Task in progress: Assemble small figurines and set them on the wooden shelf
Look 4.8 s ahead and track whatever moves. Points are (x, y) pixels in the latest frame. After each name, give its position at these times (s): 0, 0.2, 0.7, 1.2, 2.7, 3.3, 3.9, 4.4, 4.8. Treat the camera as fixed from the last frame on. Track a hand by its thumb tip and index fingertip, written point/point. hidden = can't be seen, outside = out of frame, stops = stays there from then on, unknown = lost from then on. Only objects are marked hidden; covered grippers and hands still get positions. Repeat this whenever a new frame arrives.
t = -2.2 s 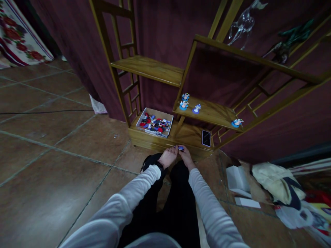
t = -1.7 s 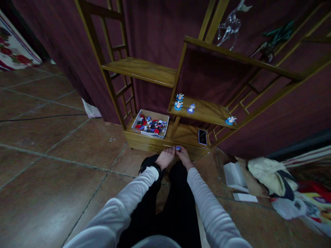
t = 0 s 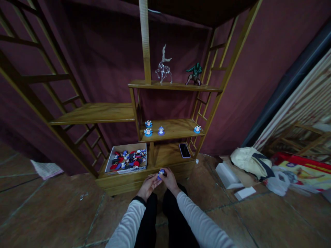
purple duck figurine on round base: (161, 174) (161, 173) (158, 173) (159, 174) (161, 174) (176, 148) (159, 174) stops
right hand: (161, 176)/(160, 170) (161, 175)/(160, 170) (163, 174)/(162, 171) (162, 175)/(162, 175) (162, 176)/(161, 170) (179, 148)/(175, 149) (160, 176)/(159, 169) (161, 176)/(161, 175) (161, 175)/(162, 175)

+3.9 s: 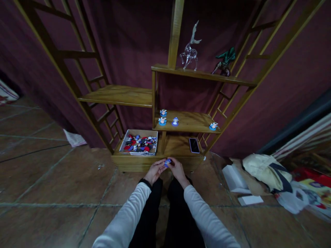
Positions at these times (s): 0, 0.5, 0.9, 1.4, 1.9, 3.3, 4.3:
right hand: (168, 164)/(167, 158) (169, 164)/(169, 163) stops

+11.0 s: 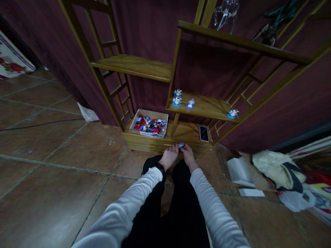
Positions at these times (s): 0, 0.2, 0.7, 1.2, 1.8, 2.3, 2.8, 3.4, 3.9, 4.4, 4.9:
purple duck figurine on round base: (182, 145) (181, 144) (177, 145) (180, 146) (205, 114) (197, 94) (189, 95) stops
left hand: (174, 152)/(178, 145) (176, 151)/(177, 146) (175, 147)/(175, 148) (180, 147)/(177, 148) (180, 145)/(178, 145) (179, 146)/(179, 145) (178, 146)/(178, 147) stops
right hand: (180, 148)/(181, 145) (180, 148)/(180, 145) (178, 147)/(178, 145) (180, 148)/(180, 143) (204, 116)/(207, 111) (197, 94)/(198, 90) (188, 96)/(188, 92) (188, 96)/(187, 92) (188, 96)/(188, 92) (187, 99)/(188, 93) (187, 99)/(187, 93)

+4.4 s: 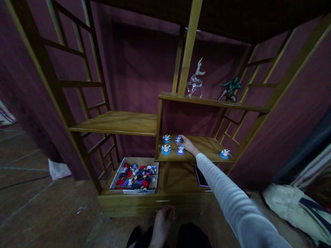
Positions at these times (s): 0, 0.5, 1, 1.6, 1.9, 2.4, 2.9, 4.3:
left hand: (174, 211)/(176, 210) (174, 211)/(175, 211) (174, 211)/(175, 211) (172, 212)/(175, 211) (170, 211)/(174, 211) (167, 210)/(170, 209) unknown
right hand: (178, 144)/(177, 138) (178, 144)/(177, 138) (182, 144)/(181, 136) (185, 155)/(182, 144) (182, 157)/(182, 144) (186, 162)/(184, 158) (139, 182)/(132, 181) (134, 171)/(135, 168)

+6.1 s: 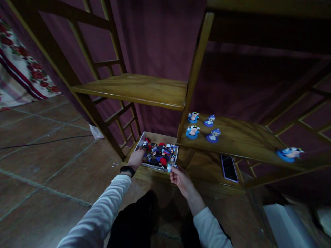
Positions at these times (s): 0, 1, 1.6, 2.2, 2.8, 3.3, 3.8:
purple and white duck figure: (170, 167) (170, 159) (169, 159) (170, 161) (169, 163) (170, 162) (171, 160)
left hand: (146, 156)/(147, 153) (164, 159)/(162, 158) (166, 160)/(166, 159) stops
right hand: (172, 168)/(171, 171) (169, 160)/(170, 154) (169, 161)/(169, 155) (170, 164)/(169, 159) (169, 165)/(168, 160) (170, 164)/(170, 159) (170, 163)/(170, 158)

